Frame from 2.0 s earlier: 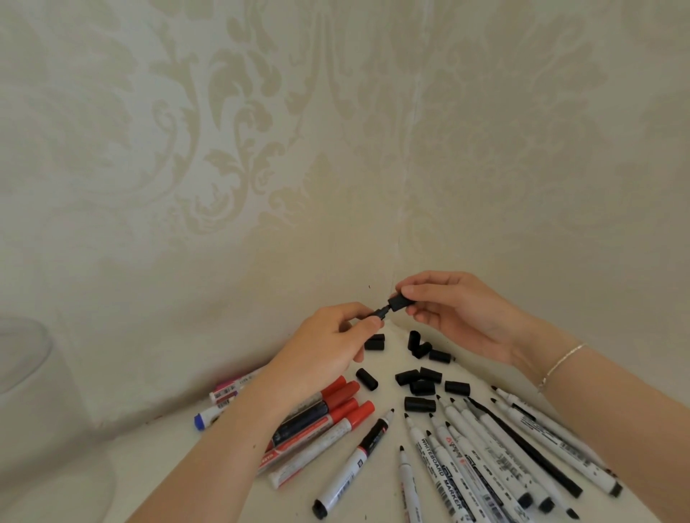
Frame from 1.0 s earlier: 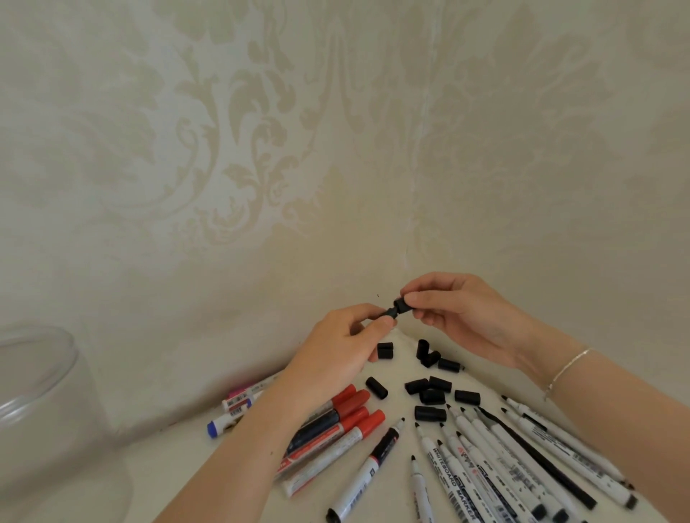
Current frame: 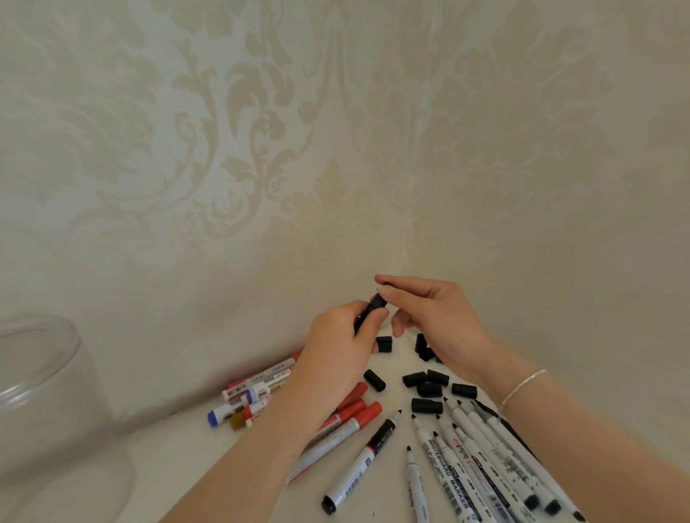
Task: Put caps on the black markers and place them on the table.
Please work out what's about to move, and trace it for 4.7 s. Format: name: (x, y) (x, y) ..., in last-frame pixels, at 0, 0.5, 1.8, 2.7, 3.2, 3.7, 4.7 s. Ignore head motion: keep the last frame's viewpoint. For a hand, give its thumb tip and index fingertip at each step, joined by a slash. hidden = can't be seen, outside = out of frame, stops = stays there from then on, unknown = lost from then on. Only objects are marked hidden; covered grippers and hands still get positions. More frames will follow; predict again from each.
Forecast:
thick black marker: (362, 317) (372, 322) (324, 350) (328, 439) stops
black marker cap: (379, 299) (421, 305) (344, 345) (371, 411) stops
white marker with black band: (360, 464) (360, 464) (360, 464) (412, 359) (362, 387) (371, 351) (351, 314)
left hand: (382, 305)/(385, 321) (389, 316)/(382, 320) (336, 347)/(341, 346) (344, 375)/(336, 379) (386, 354)/(389, 372) (371, 362)/(380, 357) (358, 309)/(366, 313)
right hand: (383, 291)/(374, 281) (424, 292)/(418, 292) (390, 387)/(371, 385) (411, 361)/(404, 354) (390, 377)/(387, 371) (379, 461)/(345, 441) (370, 369)/(381, 369)

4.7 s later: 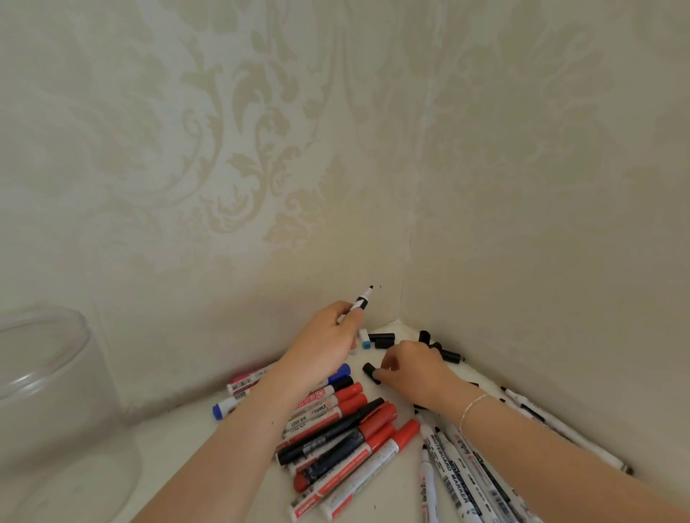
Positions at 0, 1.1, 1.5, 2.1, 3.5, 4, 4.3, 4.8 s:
white marker with black band: (354, 310) (365, 300) (363, 304) (361, 304) (333, 399) (331, 387) (331, 380) (331, 380)
black marker cap: (372, 373) (408, 274) (401, 276) (389, 286) (362, 365) stops
thin black pen: (534, 446) (534, 446) (534, 446) (534, 446) (534, 446) (535, 444) (501, 396) (450, 375)
left hand: (361, 305)/(369, 309) (372, 294)/(384, 297) (374, 295)/(387, 296) (379, 291)/(389, 285) (348, 391)/(334, 383) (389, 366)/(387, 368) (381, 335)/(388, 327) (376, 326)/(379, 324)
right hand: (373, 364)/(383, 365) (415, 272)/(396, 268) (407, 273)/(398, 264) (389, 272)/(388, 276) (519, 421)/(527, 406) (508, 416)/(507, 396) (469, 375)/(479, 372) (426, 346)/(431, 349)

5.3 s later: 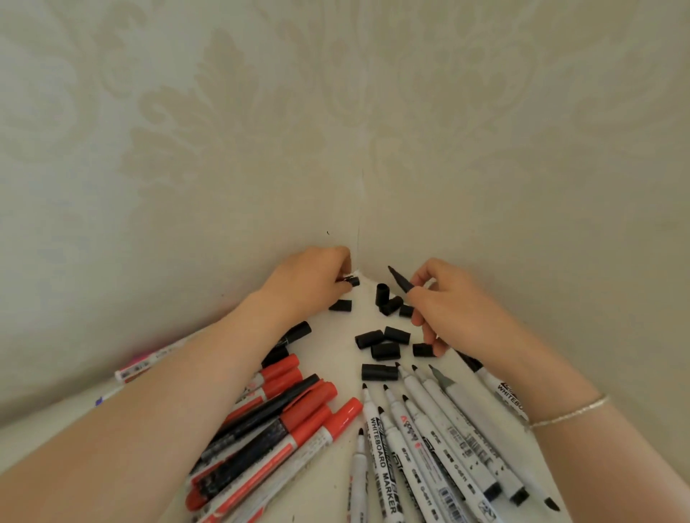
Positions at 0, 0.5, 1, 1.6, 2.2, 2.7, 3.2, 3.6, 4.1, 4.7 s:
thin black pen: (415, 297) (376, 297) (360, 309) (354, 297) (287, 323) (235, 428) stops
slim black pen cap: (349, 280) (338, 283) (324, 284) (320, 264) (332, 247) (292, 376) stops
white dual-tip marker: (494, 436) (494, 436) (494, 436) (494, 436) (494, 436) (494, 436) (470, 368) (428, 316) (392, 290) (399, 286)
white cap with blue end: (288, 313) (288, 313) (288, 313) (288, 313) (288, 313) (288, 313) (304, 298) (318, 285) (340, 265) (342, 265)
left hand: (350, 280)/(347, 270) (344, 290)/(353, 279) (346, 303)/(353, 298) (361, 270)/(347, 280) (342, 258)/(343, 252) (272, 381)/(266, 369) (287, 300)/(296, 277) (286, 311)/(299, 294) (354, 273)/(352, 256) (362, 285)/(370, 268)
right hand: (411, 291)/(403, 291) (384, 299)/(378, 299) (362, 319)/(357, 302) (339, 288)/(355, 295) (392, 302)/(377, 267) (468, 378)/(471, 367) (434, 348)/(454, 336) (395, 289)/(413, 285) (385, 299)/(386, 285) (375, 290)/(374, 280)

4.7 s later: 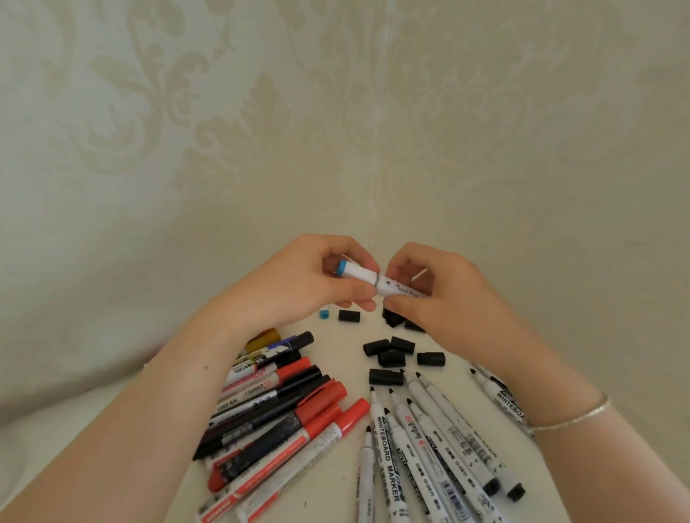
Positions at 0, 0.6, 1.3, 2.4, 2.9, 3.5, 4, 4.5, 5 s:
white dual-tip marker: (408, 291) (409, 333) (423, 308) (459, 277) (430, 278) (427, 281) (424, 288) (425, 284) (391, 310)
white cap with blue end: (357, 272) (399, 273) (455, 259) (515, 246) (491, 251) (483, 256) (481, 264) (482, 260) (435, 273)
white cap with blue end: (323, 313) hidden hidden (384, 318) (366, 307) hidden hidden hidden (340, 352)
left hand: (374, 290)/(382, 275) (409, 300)/(404, 261) (312, 319)/(338, 294) (382, 327)/(396, 315) (408, 279)/(416, 307) (408, 295)/(397, 315) (407, 300)/(395, 322) (407, 300)/(400, 322) (393, 325)/(400, 320)
right hand: (385, 296)/(385, 285) (386, 241)/(381, 305) (458, 230)/(429, 266) (531, 220)/(488, 253) (501, 223)/(471, 251) (495, 232)/(461, 266) (494, 240)/(461, 274) (492, 236)/(461, 275) (436, 240)/(424, 255)

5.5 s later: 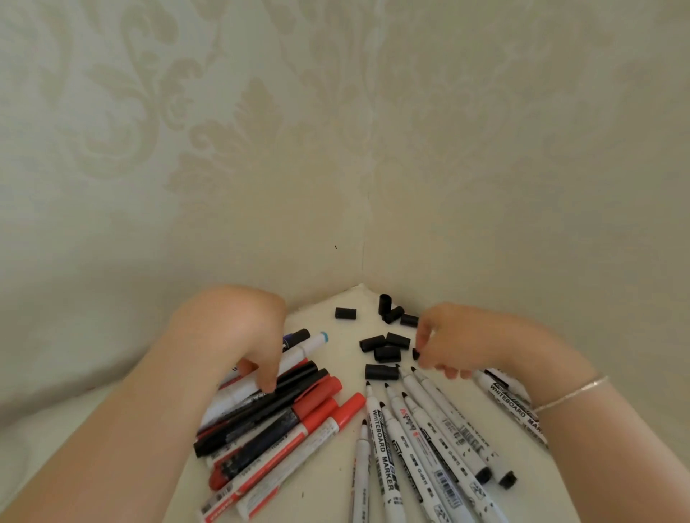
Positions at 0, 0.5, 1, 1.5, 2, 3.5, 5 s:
white cap with blue end: (285, 369) (238, 390) (195, 409) stops
white whiteboard marker: (463, 427) (463, 427) (455, 379) (446, 317) (431, 323) (445, 340) (394, 297)
long black marker cap: (382, 372) (382, 372) (390, 370) (367, 286) (358, 291) hidden hidden
black marker cap: (387, 354) (387, 354) (387, 354) (387, 354) (387, 354) (387, 354) (362, 272)
black marker cap: (423, 353) (423, 353) (423, 353) (423, 353) (423, 353) (419, 341) (416, 371)
left hand: (273, 392)/(263, 367) (359, 318)/(362, 312) (394, 352)/(391, 350) (372, 296)/(369, 284) (360, 305)/(379, 289) (359, 317)/(372, 329) (377, 276)/(377, 262)
right hand: (419, 358)/(416, 352) (435, 412)/(444, 393) (430, 352)/(434, 346) (408, 297)/(405, 304) (390, 322)/(385, 318) (430, 341)/(427, 332) (384, 297)/(391, 285)

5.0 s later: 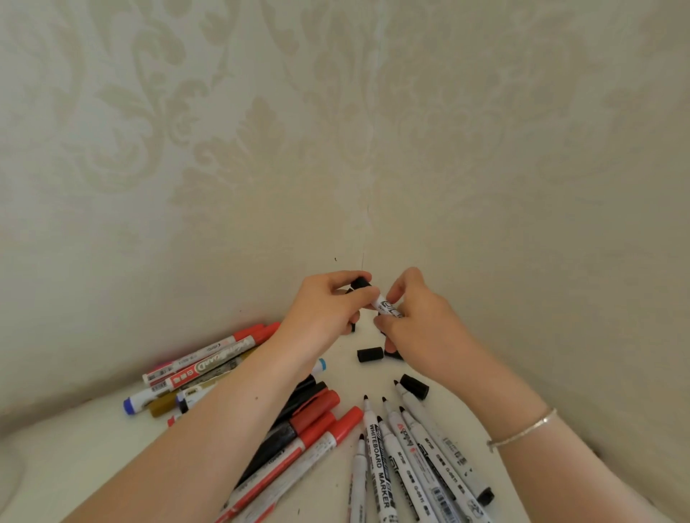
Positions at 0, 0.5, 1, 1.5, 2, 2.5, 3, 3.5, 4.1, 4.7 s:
white whiteboard marker: (391, 312) (382, 299) (250, 369) (238, 365) (226, 362) stops
long black marker cap: hidden hidden hidden hidden hidden hidden (317, 295) (332, 285) (329, 284) (289, 269)
black marker cap: (360, 286) (357, 262) (306, 346) (294, 343) (282, 340) hidden hidden hidden hidden hidden
white whiteboard marker: (443, 442) (443, 442) (443, 442) (449, 438) (440, 339) (416, 297) (395, 298) (395, 312) (379, 306) (292, 327)
black marker cap: (370, 355) (370, 355) (370, 355) (370, 355) (370, 355) (362, 317) (346, 270) (355, 288) (352, 279) (310, 265)
left hand: (375, 289)/(376, 275) (368, 271)/(363, 249) (302, 357)/(305, 340) (299, 333)/(314, 318) (354, 334)/(384, 322) (359, 307)/(375, 299) (347, 267)/(357, 269) (360, 293)/(379, 279) (368, 273)/(363, 267) (322, 273)/(324, 256)
right hand: (382, 310)/(389, 299) (361, 295)/(375, 285) (408, 359)/(400, 354) (419, 420)/(420, 398) (417, 310)/(415, 315) (407, 297)/(394, 285) (391, 304)/(372, 281) (392, 318)/(373, 296) (374, 310)/(377, 305) (320, 334)/(319, 310)

